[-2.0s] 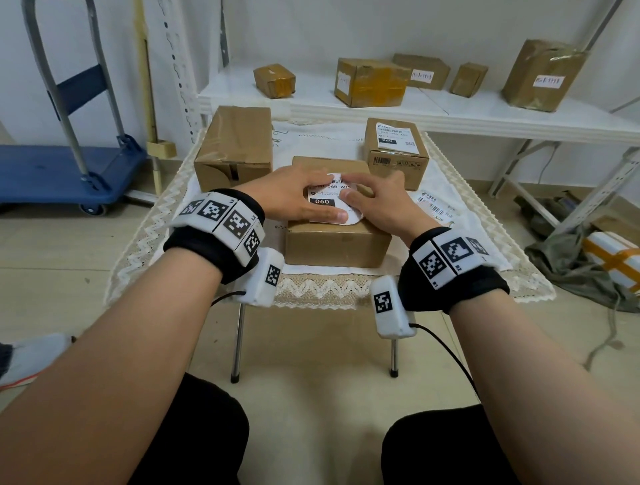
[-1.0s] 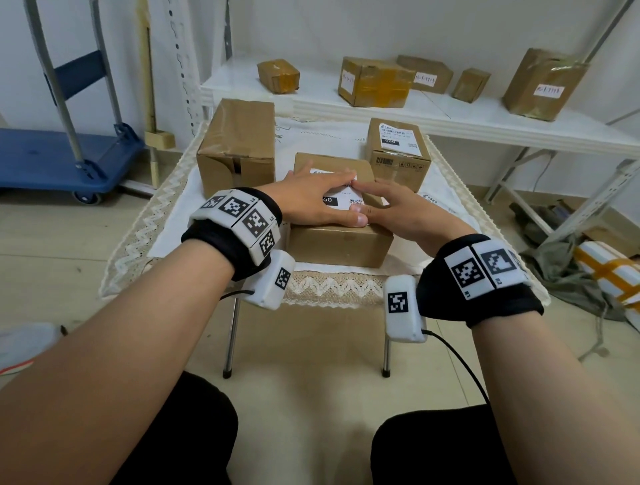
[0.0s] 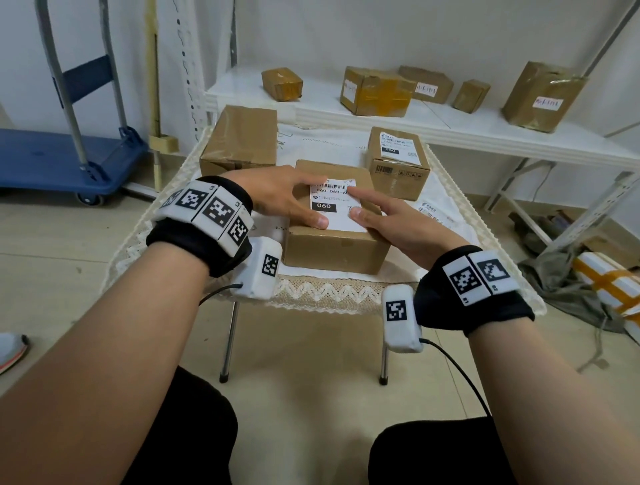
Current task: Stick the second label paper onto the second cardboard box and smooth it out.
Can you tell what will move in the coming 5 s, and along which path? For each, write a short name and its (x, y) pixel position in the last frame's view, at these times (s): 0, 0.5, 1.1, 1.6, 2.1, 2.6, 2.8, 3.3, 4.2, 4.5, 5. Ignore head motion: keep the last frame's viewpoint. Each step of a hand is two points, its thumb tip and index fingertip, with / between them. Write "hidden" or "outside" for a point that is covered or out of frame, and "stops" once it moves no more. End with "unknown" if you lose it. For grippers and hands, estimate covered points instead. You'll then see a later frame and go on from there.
flat brown cardboard box: (336, 218) (337, 218) (336, 213) (342, 187) (351, 190) (341, 169) (351, 178) (369, 180) (383, 181) (380, 182) (396, 188)
white shipping label: (337, 204) (337, 205) (339, 201) (348, 198) (359, 208) (344, 183) (353, 202) (372, 209) (387, 212) (383, 210) (407, 224)
left hand: (327, 219)/(324, 176) (320, 200)/(312, 177) (331, 190)/(314, 195) (339, 165)/(326, 172) (355, 173)/(329, 163) (337, 141)/(312, 144) (357, 146)/(330, 141) (381, 147)/(360, 134) (391, 149)/(372, 137) (382, 127)/(374, 135) (418, 183)/(406, 148)
right hand: (348, 210)/(346, 189) (344, 193)/(348, 177) (350, 195)/(377, 162) (347, 171)/(394, 129) (380, 139)/(411, 95) (420, 132)/(448, 103) (381, 138)/(413, 92) (422, 126)/(459, 86) (495, 109)/(478, 106) (431, 111)/(443, 83) (499, 105)/(482, 108)

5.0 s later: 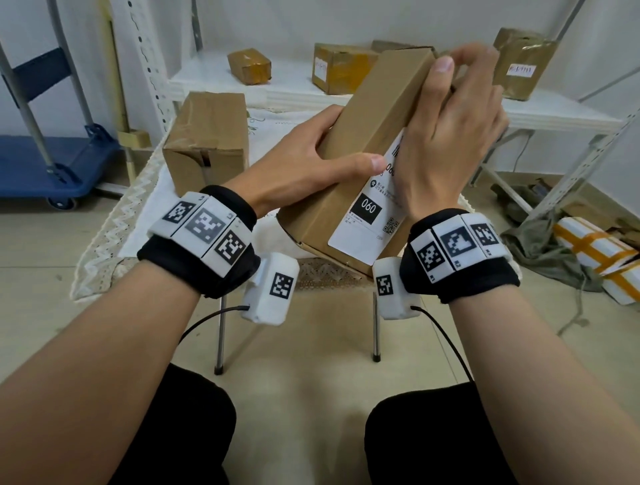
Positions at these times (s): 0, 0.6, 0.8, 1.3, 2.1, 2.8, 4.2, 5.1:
flat brown cardboard box: (362, 162) (367, 163) (361, 161) (363, 163) (353, 162) (353, 159) (326, 157) (323, 158)
white shipping label: (376, 198) (379, 193) (371, 193) (376, 197) (364, 190) (358, 184) (331, 166) (327, 166)
left hand: (382, 154)/(370, 120) (383, 140)/(369, 125) (376, 137)/(363, 126) (381, 149)/(368, 126) (359, 140)/(352, 132) (352, 138)/(343, 139) (311, 130)/(309, 155) (313, 126)/(310, 153)
right hand: (458, 67)/(444, 73) (491, 66)/(469, 73) (431, 67)/(433, 60) (456, 51)/(452, 62) (427, 78)/(433, 66) (420, 84)/(431, 59) (336, 152)/(348, 105) (320, 146)/(338, 99)

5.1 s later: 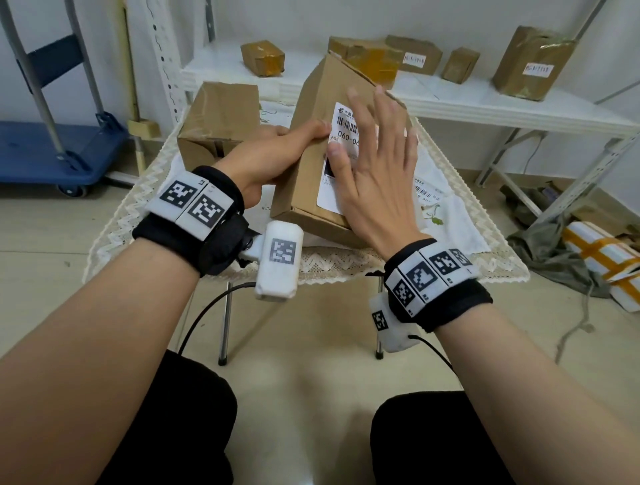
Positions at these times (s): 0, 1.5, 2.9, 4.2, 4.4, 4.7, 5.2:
flat brown cardboard box: (338, 152) (348, 117) (347, 121) (350, 122) (338, 124) (336, 118) (343, 120)
white shipping label: (342, 160) (362, 142) (339, 134) (338, 137) (329, 139) (327, 136) (332, 136)
left hand: (330, 119)/(324, 146) (357, 96)/(331, 114) (303, 74)/(278, 74) (314, 86)/(280, 46) (337, 103)/(295, 54) (320, 91)/(268, 44) (300, 80)/(251, 38)
right hand: (337, 140)/(356, 93) (372, 99)/(394, 56) (378, 102)/(388, 125) (370, 96)/(382, 111) (358, 100)/(364, 111) (361, 96)/(365, 111) (366, 90)/(378, 107)

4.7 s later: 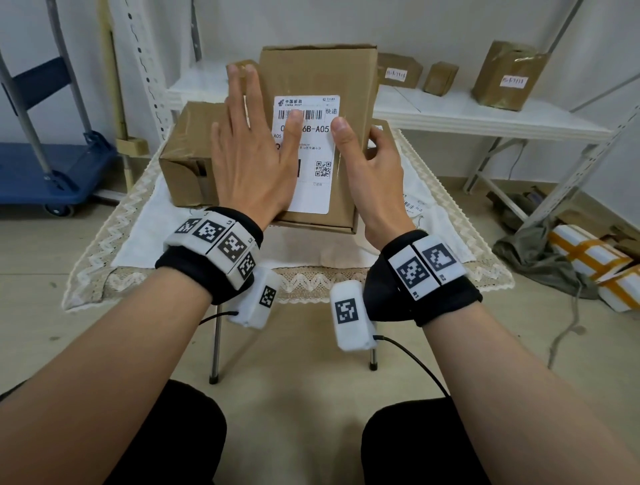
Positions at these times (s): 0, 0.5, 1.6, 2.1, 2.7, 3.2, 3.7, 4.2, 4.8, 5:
flat brown cardboard box: (313, 136) (320, 138) (301, 150) (300, 158) (299, 151) (335, 129) (322, 135) (317, 142) (321, 138) (329, 131)
white shipping label: (305, 154) (310, 153) (298, 177) (297, 184) (298, 177) (319, 149) (310, 149) (309, 164) (313, 159) (325, 149)
left hand: (295, 111)/(245, 67) (276, 101)/(227, 62) (293, 95)/(219, 35) (294, 90)/(230, 35) (261, 83)/(207, 39) (310, 114)/(268, 63) (369, 157)/(330, 90) (331, 125)/(284, 65) (307, 102)/(243, 55) (304, 104)/(292, 127)
right hand: (335, 116)/(342, 128) (338, 111)/(354, 125) (317, 133)/(339, 120) (318, 137)/(330, 127) (319, 135)/(340, 123) (350, 121)/(368, 119) (343, 118)/(362, 119) (334, 123)/(363, 121) (351, 122)/(359, 130) (367, 118)/(359, 131)

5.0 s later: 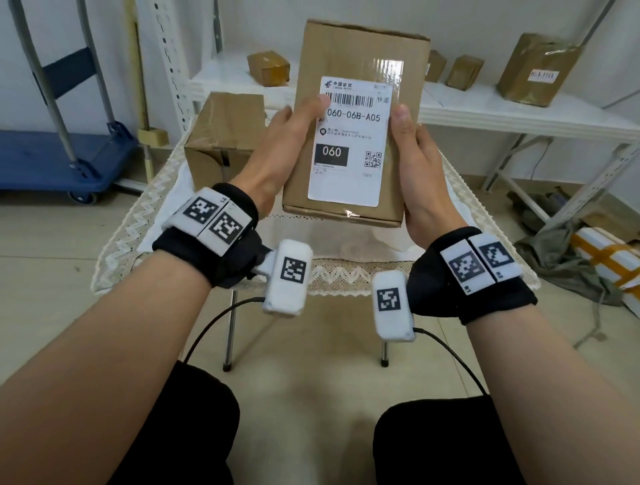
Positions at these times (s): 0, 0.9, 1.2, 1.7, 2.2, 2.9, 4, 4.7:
flat brown cardboard box: (355, 122) (368, 149) (376, 149) (373, 134) (334, 135) (322, 125) (331, 134) (340, 130)
white shipping label: (350, 141) (375, 171) (372, 173) (368, 157) (339, 135) (328, 134) (338, 138) (344, 136)
left hand: (333, 94)/(317, 118) (367, 113)/(346, 123) (367, 112)/(349, 122) (350, 102)/(328, 119) (320, 100)/(292, 125) (298, 96)/(300, 120) (320, 96)/(295, 122) (322, 94)/(300, 125)
right hand: (396, 110)/(385, 123) (395, 112)/(449, 73) (386, 113)/(435, 70) (383, 116)/(439, 75) (304, 161)/(336, 106) (359, 144)/(395, 106) (321, 154)/(348, 106) (307, 162)/(337, 108)

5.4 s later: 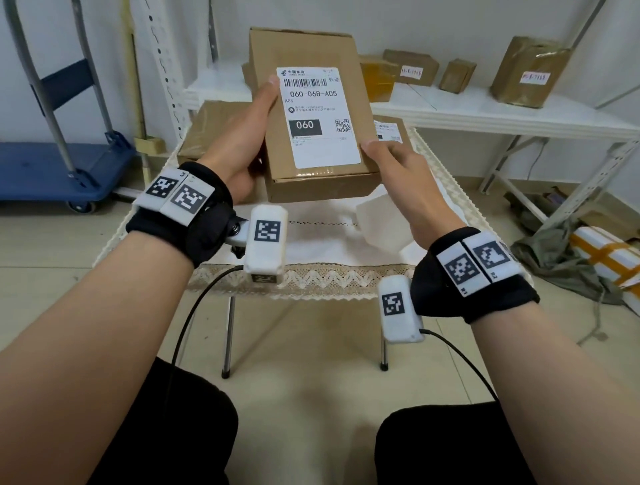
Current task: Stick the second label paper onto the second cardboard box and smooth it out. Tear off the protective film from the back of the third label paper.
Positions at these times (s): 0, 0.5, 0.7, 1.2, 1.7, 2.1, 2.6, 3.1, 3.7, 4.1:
flat brown cardboard box: (313, 115) (324, 122) (318, 139) (314, 149) (304, 152) (304, 152) (304, 152) (304, 152) hidden hidden
white shipping label: (318, 117) (332, 105) (324, 116) (322, 127) (314, 141) (314, 141) (314, 141) hidden hidden hidden
long taped cardboard box: (212, 128) (212, 128) (212, 128) (212, 128) (212, 128) (204, 152) (200, 149) (219, 111) (301, 167) (317, 183)
left hand: (276, 78)/(301, 100) (299, 100)/(299, 120) (308, 124)/(309, 129) (313, 137)/(304, 141) (256, 105)/(259, 111) (208, 130)/(190, 139) (217, 142)/(211, 150) (244, 121)/(235, 125) (302, 146)/(289, 160) (302, 127)/(300, 186)
right hand: (369, 138)/(361, 149) (367, 122)/(362, 134) (357, 129)/(350, 139) (348, 138)/(357, 150) (342, 135)/(339, 142) (262, 163)/(263, 169) (261, 159)/(266, 166) (307, 131)/(308, 141) (358, 133)/(340, 164) (373, 127)/(343, 172)

